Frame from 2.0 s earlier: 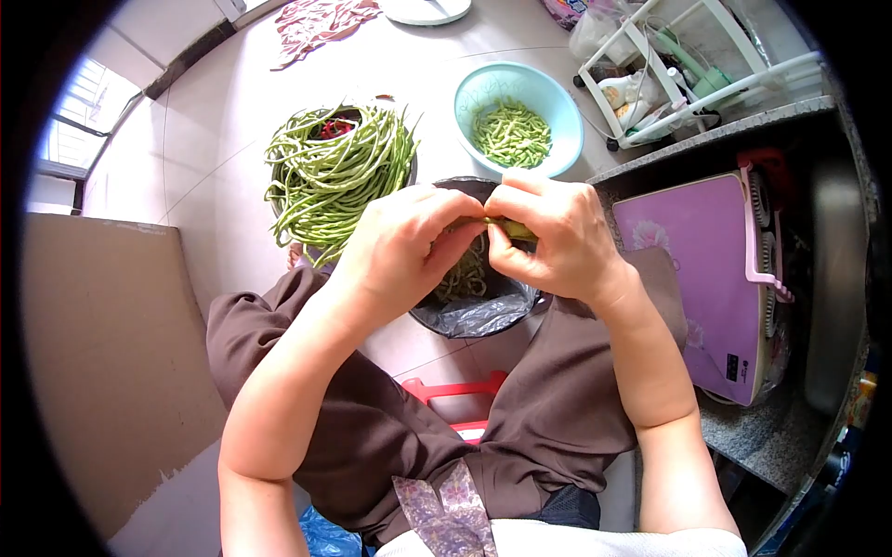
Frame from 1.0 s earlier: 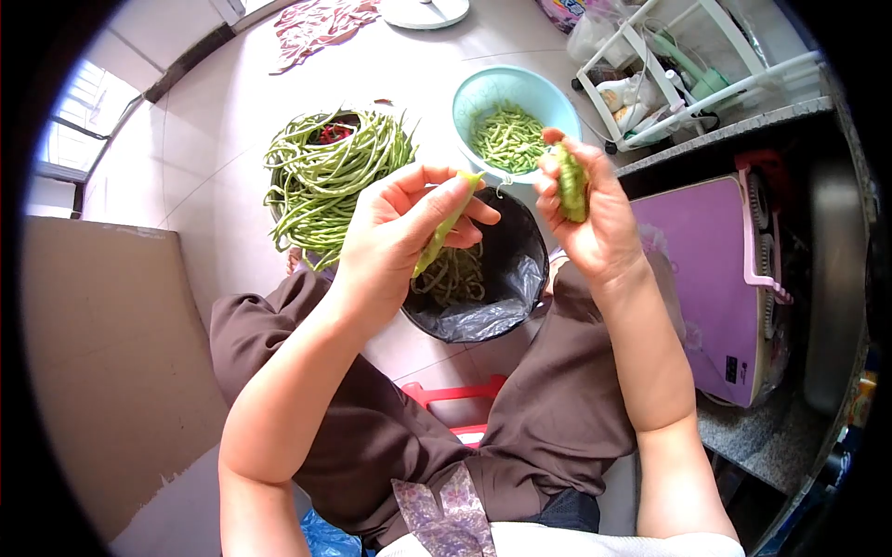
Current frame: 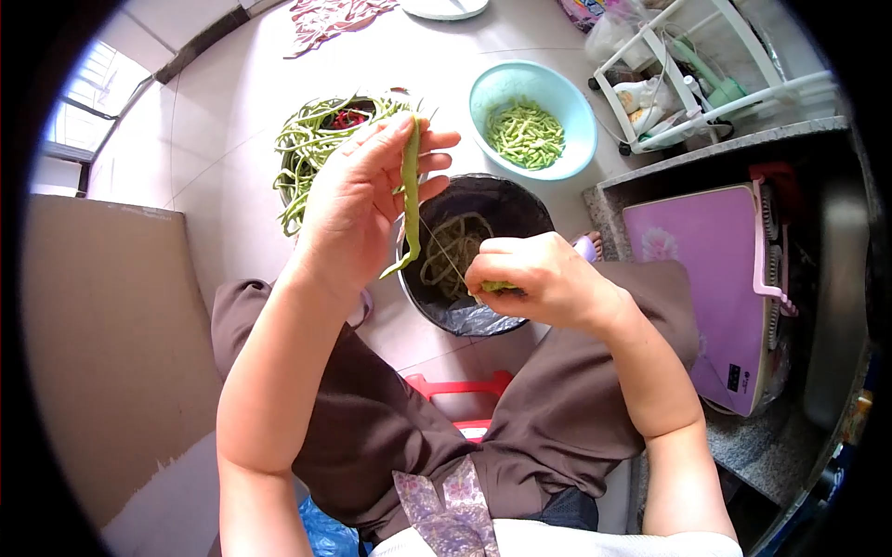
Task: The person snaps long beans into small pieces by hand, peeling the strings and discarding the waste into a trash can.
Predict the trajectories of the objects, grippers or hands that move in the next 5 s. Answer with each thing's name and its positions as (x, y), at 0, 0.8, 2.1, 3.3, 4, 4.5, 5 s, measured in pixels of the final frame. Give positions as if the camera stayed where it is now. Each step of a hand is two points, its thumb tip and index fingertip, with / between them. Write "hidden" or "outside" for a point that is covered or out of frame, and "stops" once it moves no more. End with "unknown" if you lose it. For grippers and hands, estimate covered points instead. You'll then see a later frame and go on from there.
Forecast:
long green bean: (411, 206) (443, 200) (487, 205) (410, 236) (383, 232) (411, 243) (429, 282)
handful of snapped bean pieces: (499, 285) (523, 209) (592, 170) (505, 283) (507, 247) hidden hidden
left hand: (400, 121)/(425, 123) (467, 164)/(468, 143) (510, 207)/(504, 195) (409, 128)/(433, 137) (399, 117)/(423, 129) (456, 139)/(469, 138) (497, 195)/(506, 169)
right hand: (484, 291)/(484, 280) (486, 217)/(484, 181) (605, 131)/(585, 133) (475, 287)/(476, 275) (503, 255)/(495, 245) (598, 102)/(596, 112) (518, 203)/(506, 184)

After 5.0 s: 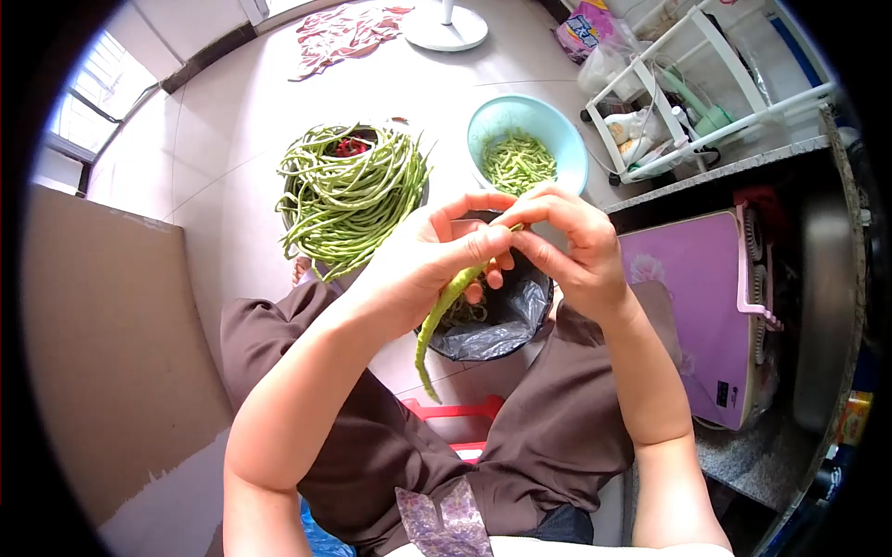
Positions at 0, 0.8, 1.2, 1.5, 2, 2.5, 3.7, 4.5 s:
long green bean: (440, 306) (465, 232) (358, 262) (513, 212) (471, 258) (466, 263) (398, 231) (481, 239)
handful of snapped bean pieces: hidden hidden hidden (548, 199) (600, 172) (559, 206) hidden (562, 225)
left hand: (504, 232)/(509, 207) (495, 225)/(498, 207) (501, 239)/(508, 224) (513, 224)/(514, 215) (503, 208)/(511, 213) (496, 205)/(504, 215) (392, 141)/(410, 143) (493, 250)/(491, 233)
right hand: (521, 237)/(510, 221) (538, 224)/(528, 201) (523, 229)/(524, 220) (565, 177)/(548, 175) (619, 162)/(605, 150) (520, 210)/(525, 201) (505, 289)/(509, 283) (543, 242)/(544, 228)

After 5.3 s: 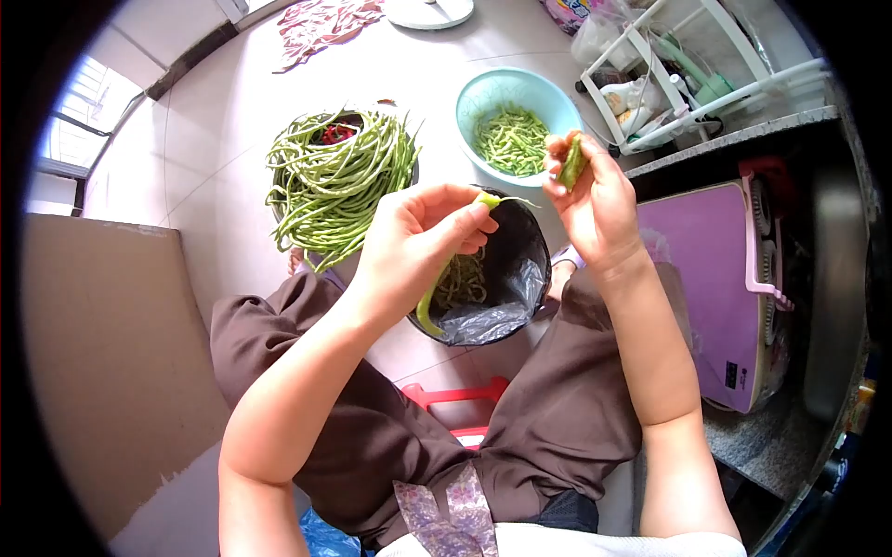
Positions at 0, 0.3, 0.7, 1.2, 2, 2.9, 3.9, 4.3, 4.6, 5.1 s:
long green bean: (429, 292) (438, 273) (443, 287) (414, 234) (400, 258) (346, 249) (442, 242) (403, 217) (425, 236) (438, 275)
handful of snapped bean pieces: (571, 164) (534, 191) (530, 211) (486, 305) (528, 210) (505, 227) (513, 226) (481, 294) (502, 256) (523, 228)
left hand: (486, 212)/(491, 202) (472, 192)/(484, 197) (463, 196)/(480, 205) (383, 139)/(406, 144) (457, 176)/(461, 164) (478, 235)/(477, 223) (453, 191)/(467, 193) (384, 143)/(407, 143) (431, 170)/(448, 174) (470, 223)/(486, 233)
right hand: (579, 138)/(565, 134) (495, 195)/(493, 187) (493, 211)/(496, 203) (479, 316)/(477, 305) (492, 223)/(492, 193) (494, 228)/(501, 217) (479, 218)/(485, 206) (464, 311)/(469, 298) (479, 248)/(478, 241) (464, 272)/(475, 253)

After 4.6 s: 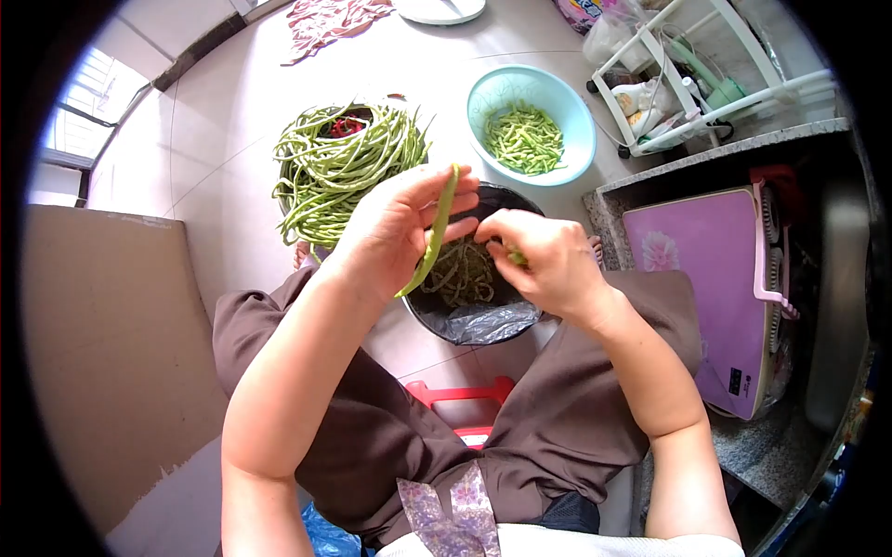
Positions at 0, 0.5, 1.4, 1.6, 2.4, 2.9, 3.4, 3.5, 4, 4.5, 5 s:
long green bean: (438, 234) (450, 274) (501, 208) (452, 248) (457, 260) (443, 227) (396, 196) (382, 186) (418, 226) (482, 219) (476, 239)
handful of snapped bean pieces: (516, 256) (537, 229) (573, 182) (568, 208) (543, 219) (524, 260) (547, 262) (547, 250) (514, 230) (553, 218) (518, 243)
left hand: (445, 167)/(462, 171) (484, 222)/(499, 233) (500, 216)/(500, 204) (490, 198)/(496, 187) (495, 211)/(503, 213) (428, 150)/(447, 155) (379, 124)/(402, 126) (362, 115)/(386, 115) (441, 186)/(451, 162) (459, 235)/(455, 224) (479, 247)/(484, 233)
right hand: (493, 247)/(492, 241) (477, 273)/(489, 253) (582, 149)/(569, 149) (557, 167)/(539, 161) (512, 218)/(518, 205) (496, 260)/(499, 252) (523, 272)/(525, 262) (523, 261)/(524, 249) (505, 235)/(497, 220) (526, 226)/(523, 212) (506, 242)/(509, 230)

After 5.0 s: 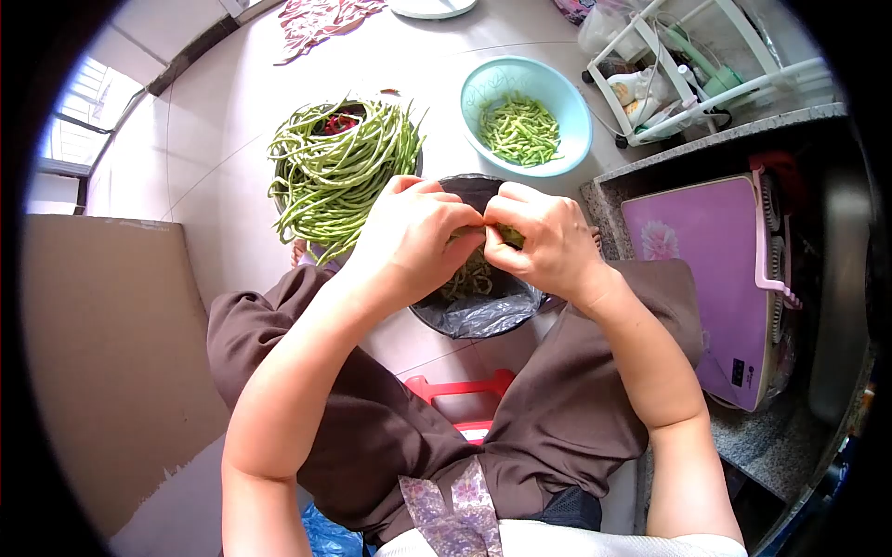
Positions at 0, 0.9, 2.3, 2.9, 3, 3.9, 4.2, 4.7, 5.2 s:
long green bean: (467, 231) (464, 228) (424, 181) (454, 187) (462, 183) (467, 214) (439, 185) (427, 181) (465, 212)
handful of snapped bean pieces: (510, 234) (535, 186) (497, 246) (522, 214) (530, 207) (541, 193) (536, 212) (530, 240) (533, 215)
left hand: (470, 239)/(474, 224) (479, 192)/(492, 205) (393, 155)/(405, 153) (430, 168)/(437, 167) (438, 171)/(438, 158) (481, 196)/(481, 183) (415, 149)/(426, 145) (395, 146)/(413, 139) (453, 179)/(467, 173)
right hand: (497, 233)/(500, 221) (502, 185)/(496, 182) (481, 255)/(474, 248) (485, 215)/(481, 213) (495, 207)/(493, 202) (507, 195)/(509, 201) (496, 212)/(494, 216) (498, 255)/(497, 253) (494, 218)/(490, 214)

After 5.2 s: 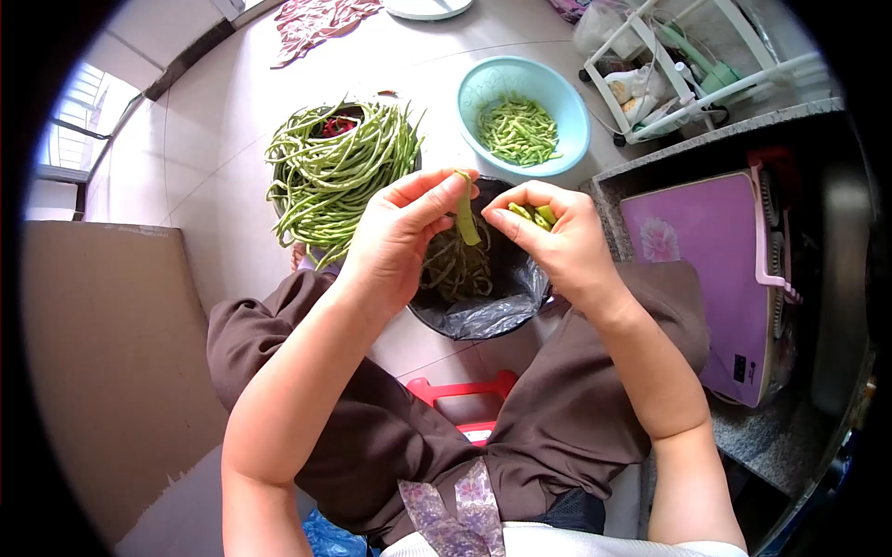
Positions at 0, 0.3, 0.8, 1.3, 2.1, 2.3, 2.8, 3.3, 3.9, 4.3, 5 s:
long green bean: (466, 213) (465, 224) (449, 221) (464, 280) hidden hidden hidden hidden hidden hidden hidden
handful of snapped bean pieces: (534, 214) (531, 215) (529, 222) (496, 259) hidden hidden hidden hidden hidden hidden hidden
long green bean: hidden hidden hidden hidden (347, 227) (347, 227) (345, 244) (181, 154) (366, 203) (222, 143) (286, 330)
left hand: (453, 179)/(467, 173) (462, 187)/(475, 183) (448, 182)/(469, 185) (470, 246)/(466, 245) (462, 233)/(457, 228) (454, 223)/(450, 222) (429, 208)/(434, 210) (455, 240)/(460, 237) (317, 172)/(353, 126) (359, 192)/(412, 148) (469, 229)/(473, 195)
right hand: (494, 218)/(491, 215) (489, 218)/(491, 213) (504, 240)/(515, 232) (476, 279)/(460, 268) (535, 111)/(541, 117) (407, 160)/(409, 161) (388, 213)/(390, 213) (353, 94)/(342, 108) (513, 146)/(476, 135) (434, 191)/(423, 212) (517, 204)/(518, 191)

